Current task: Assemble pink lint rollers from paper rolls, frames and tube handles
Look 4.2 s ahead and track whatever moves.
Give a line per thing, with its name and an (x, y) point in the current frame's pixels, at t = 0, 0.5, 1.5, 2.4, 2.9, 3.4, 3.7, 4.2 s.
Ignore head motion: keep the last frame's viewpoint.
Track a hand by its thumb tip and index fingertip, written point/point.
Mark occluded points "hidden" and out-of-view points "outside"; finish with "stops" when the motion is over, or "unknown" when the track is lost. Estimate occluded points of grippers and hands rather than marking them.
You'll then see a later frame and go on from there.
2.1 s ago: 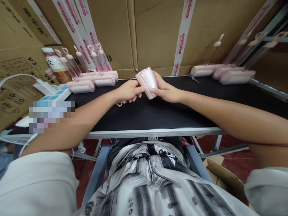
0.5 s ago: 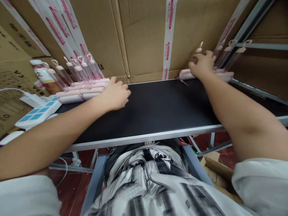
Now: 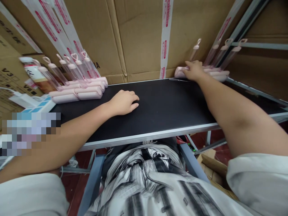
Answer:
translucent purple roller cover: (181, 74) (140, 78) (131, 92) (131, 88) (130, 85) stops
white paper roll: hidden hidden (145, 79) (129, 91) (129, 103) (130, 103) (132, 102) (132, 101)
pink roller frame: (182, 69) (145, 75) (150, 76) (136, 89) (136, 105) (134, 110) stops
clear purple tube handle: (193, 56) (157, 60) (165, 67) (152, 82) (150, 111) (145, 119) (142, 122) (142, 122)
pink heart-loop cap: (197, 45) (164, 51) (174, 63) (159, 79) (165, 121) (157, 134) (151, 140) (149, 141)
left hand: (138, 104)/(138, 101) (141, 92)/(134, 80) (129, 97)/(127, 84) (135, 86)/(127, 78) (141, 96)/(136, 89) (144, 102)/(138, 94) (143, 105)/(140, 96) (143, 104)/(140, 98)
right hand: (182, 70)/(186, 62) (147, 73)/(145, 63) (148, 77)/(147, 70) (138, 100)/(133, 79) (140, 93)/(137, 85) (139, 100)/(141, 94) (141, 102)/(142, 95) (143, 102)/(145, 96)

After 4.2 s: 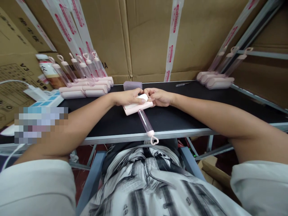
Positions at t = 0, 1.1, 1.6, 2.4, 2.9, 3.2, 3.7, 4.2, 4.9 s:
white paper roll: (139, 100) (128, 89) (126, 84) stops
pink roller frame: (139, 108) (146, 105) (148, 103) (145, 96) (147, 97) (147, 90) (147, 108) (142, 108) (142, 108)
clear purple tube handle: (145, 121) (160, 110) (160, 110) (152, 98) (155, 93) (163, 84) (148, 95) (144, 90) (131, 69)
pink heart-loop cap: (153, 138) (175, 117) (175, 118) hidden hidden hidden hidden (155, 88) (166, 76)
left hand: (147, 104)/(145, 98) (133, 88)/(127, 77) (146, 102)/(146, 98) (149, 97)/(148, 96) (155, 96)/(147, 100) (151, 93)/(145, 97) (146, 104)/(143, 100) (141, 96)/(141, 90) (135, 77)/(128, 75)
right hand: (148, 102)/(149, 96) (150, 90)/(149, 92) (159, 115)/(164, 110) (148, 105)/(149, 103) (147, 104)/(149, 102) (154, 92)/(162, 89) (152, 100)/(149, 97) (151, 93)/(151, 95) (161, 79)/(162, 78)

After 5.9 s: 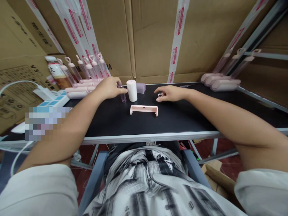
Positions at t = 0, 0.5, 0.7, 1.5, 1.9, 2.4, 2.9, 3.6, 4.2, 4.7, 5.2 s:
white paper roll: (132, 91) (132, 91) (133, 91) (133, 76) (129, 73) (132, 80) (138, 75) (144, 81) (144, 81) (143, 81) (144, 83)
pink roller frame: (144, 109) (144, 109) (144, 109) (143, 107) (140, 94) (141, 92) stops
round pink end cap: hidden hidden hidden hidden hidden hidden (151, 86) (158, 86) (159, 82) (147, 104) (147, 104)
round pink end cap: (131, 82) (131, 82) (132, 82) (125, 67) (121, 64) (127, 70) (126, 67) (130, 78) (130, 80) (129, 81) (130, 83)
left hand: (127, 92)/(120, 89) (133, 90)/(132, 78) (133, 89)/(134, 82) (133, 72)/(127, 63) (129, 67)/(123, 61) (134, 74)/(130, 67) (129, 71)/(129, 60) (137, 82)/(131, 72) (139, 88)/(127, 76) (139, 86)/(128, 77) (141, 88)/(128, 78)
right hand: (156, 101)/(154, 94) (156, 97)/(155, 88) (155, 95)/(154, 88) (147, 107)/(148, 105) (142, 94)/(146, 93) (139, 78)/(143, 86) (146, 91)/(141, 84) (154, 88)/(148, 84) (156, 84)/(152, 79) (152, 89)/(150, 81) (151, 117)/(152, 117)

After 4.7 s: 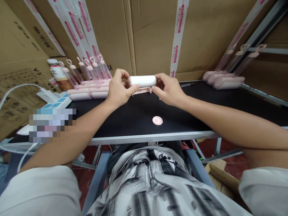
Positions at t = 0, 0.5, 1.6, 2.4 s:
white paper roll: (143, 81) (144, 83) (157, 80) (153, 85)
round pink end cap: (130, 82) (131, 83) (140, 103) (140, 104)
left hand: (139, 86)/(128, 77) (142, 87)/(129, 78) (146, 109)/(142, 101) (142, 96)/(148, 83)
right hand: (153, 89)/(151, 81) (152, 117)/(154, 117) (156, 76)/(158, 70) (149, 85)/(151, 74)

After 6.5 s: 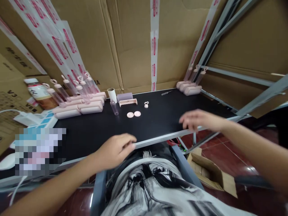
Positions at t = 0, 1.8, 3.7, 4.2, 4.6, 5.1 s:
round pink end cap: (137, 114) (133, 109) (131, 104) stops
round pink end cap: (130, 115) (127, 114) (125, 105) stops
pink lint roller: (193, 89) (193, 89) (193, 89) (179, 95) (167, 100) (146, 108)
translucent purple roller cover: (193, 92) (193, 92) (193, 92) (178, 98) (166, 104) (143, 113)
right hand: (194, 107)/(199, 102) (132, 132)/(127, 118) unknown

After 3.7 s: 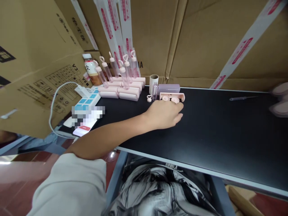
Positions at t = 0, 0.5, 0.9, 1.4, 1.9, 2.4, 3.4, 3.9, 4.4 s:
pink lint roller: (280, 108) (255, 111) (235, 114) (201, 118) (185, 114) (189, 120) (202, 109) (207, 118) (213, 130)
translucent purple roller cover: (279, 112) (252, 115) (229, 118) (193, 123) (177, 112) (183, 119) (181, 118) (180, 117) hidden
left hand: (180, 115)/(176, 112) (170, 125)/(166, 123) (177, 122)/(174, 112) (191, 135)/(192, 110) (189, 116)/(186, 104) (196, 122)/(186, 107) unknown

